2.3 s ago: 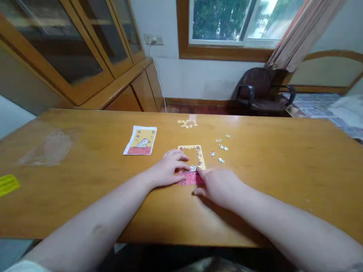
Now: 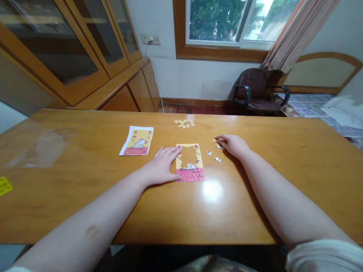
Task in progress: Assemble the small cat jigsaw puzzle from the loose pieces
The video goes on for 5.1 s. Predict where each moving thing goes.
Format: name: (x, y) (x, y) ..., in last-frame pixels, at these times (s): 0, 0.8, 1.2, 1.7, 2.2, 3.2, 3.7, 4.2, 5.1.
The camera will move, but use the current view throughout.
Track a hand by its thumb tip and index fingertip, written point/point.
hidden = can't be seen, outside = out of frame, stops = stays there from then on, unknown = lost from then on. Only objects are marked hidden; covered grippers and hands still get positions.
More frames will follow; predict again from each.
yellow and white puzzle piece: (216, 141) (216, 140) (215, 141) (201, 154) (188, 170) (190, 171) (189, 170) (186, 167) (185, 165)
right hand: (218, 141)/(217, 140) (218, 142)/(218, 142) (218, 142)/(219, 142) (204, 155)/(205, 154) (192, 173)/(197, 173) (193, 195)/(190, 176) (190, 187)/(191, 174) (186, 184)/(188, 173) (185, 181)/(187, 166)

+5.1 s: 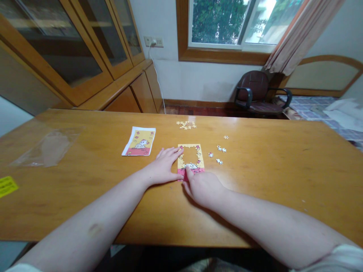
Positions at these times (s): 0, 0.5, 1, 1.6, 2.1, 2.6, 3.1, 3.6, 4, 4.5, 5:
left hand: (184, 177)/(184, 151) (183, 169)/(183, 164) (181, 169)/(184, 169) (182, 170)/(184, 169) (183, 169)/(183, 167) (182, 172)/(185, 168) (182, 168)/(185, 163) stops
right hand: (186, 182)/(188, 167) (187, 181)/(189, 166) (187, 180)/(189, 166) (187, 176)/(191, 174) (187, 177)/(192, 174) (187, 179)/(191, 174) (219, 162)/(217, 162) (230, 148)/(226, 148) (227, 151)/(224, 147) (226, 152)/(224, 150) (225, 153)/(225, 151)

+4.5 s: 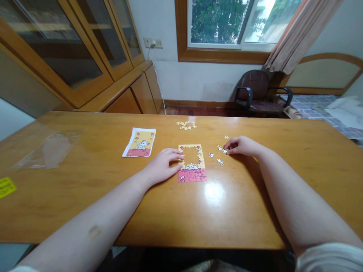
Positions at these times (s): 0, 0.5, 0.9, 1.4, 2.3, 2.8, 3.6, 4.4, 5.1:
white black-patterned puzzle piece: (225, 151) (225, 152) (225, 152) (225, 152) (224, 151) (221, 152) (202, 167) stops
right hand: (226, 152)/(224, 150) (226, 154)/(226, 151) (226, 154)/(228, 152) (226, 154)/(226, 151) (227, 153)/(226, 151) (224, 154)/(223, 152) (209, 169)/(205, 168) (207, 167)/(204, 168) (196, 184)/(202, 174)

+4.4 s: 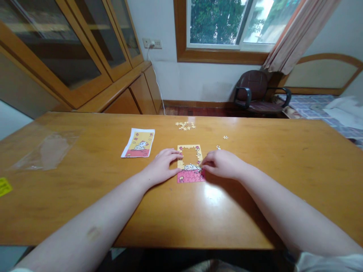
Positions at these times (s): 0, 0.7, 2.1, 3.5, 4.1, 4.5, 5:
white black-patterned puzzle piece: (200, 168) (199, 169) (196, 162) stops
right hand: (206, 168)/(203, 168) (195, 184)/(201, 174) (191, 178)/(196, 166) (191, 174)/(196, 165) (194, 169)/(198, 165) (208, 155)/(209, 153) (225, 143)/(224, 139)

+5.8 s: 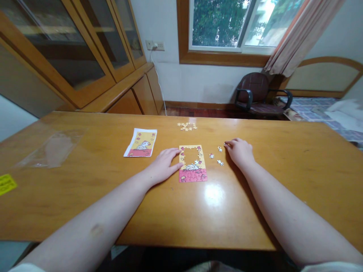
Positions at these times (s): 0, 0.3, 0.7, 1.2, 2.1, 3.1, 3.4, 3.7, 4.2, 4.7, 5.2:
mostly yellow puzzle piece: (225, 144) (224, 146) (202, 162) (195, 172) (195, 173) (193, 175) (193, 174) (193, 174) (193, 174) (192, 173) (187, 166)
left hand: (183, 164)/(181, 151) (182, 164)/(182, 152) (184, 170)/(184, 154) (184, 173)/(185, 154) (185, 175)/(187, 173) (180, 161)/(181, 161) (183, 166)/(184, 166) (185, 171)/(188, 171) (188, 176)/(191, 175) (191, 182)/(192, 181) (184, 175)/(188, 172)
right hand: (226, 145)/(225, 144) (226, 146)/(226, 145) (207, 162)/(204, 161) (197, 172)/(195, 173) (200, 176)/(201, 176) (196, 176)/(197, 174) (197, 173)/(195, 172) (197, 177)/(197, 174) (197, 175)/(198, 175) (196, 178)/(200, 172) (196, 186)/(202, 184)

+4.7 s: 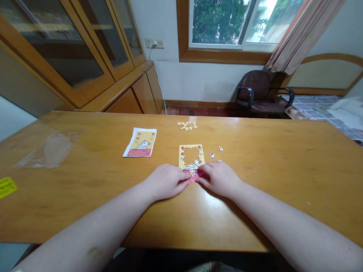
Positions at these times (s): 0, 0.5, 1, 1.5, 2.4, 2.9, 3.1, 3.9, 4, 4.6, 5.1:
mostly yellow puzzle piece: (193, 173) (187, 166) (187, 164) stops
left hand: (191, 182)/(192, 182) (185, 175)/(189, 172) (182, 171)/(187, 168) stops
right hand: (197, 179)/(201, 172) (197, 186)/(202, 185) (197, 186)/(203, 185) (196, 186)/(203, 185) (197, 186)/(202, 185) (197, 186)/(203, 185) (196, 186)/(202, 185) (228, 156)/(221, 157) (229, 160)/(218, 160) (221, 164)/(219, 164) (220, 163)/(220, 165)

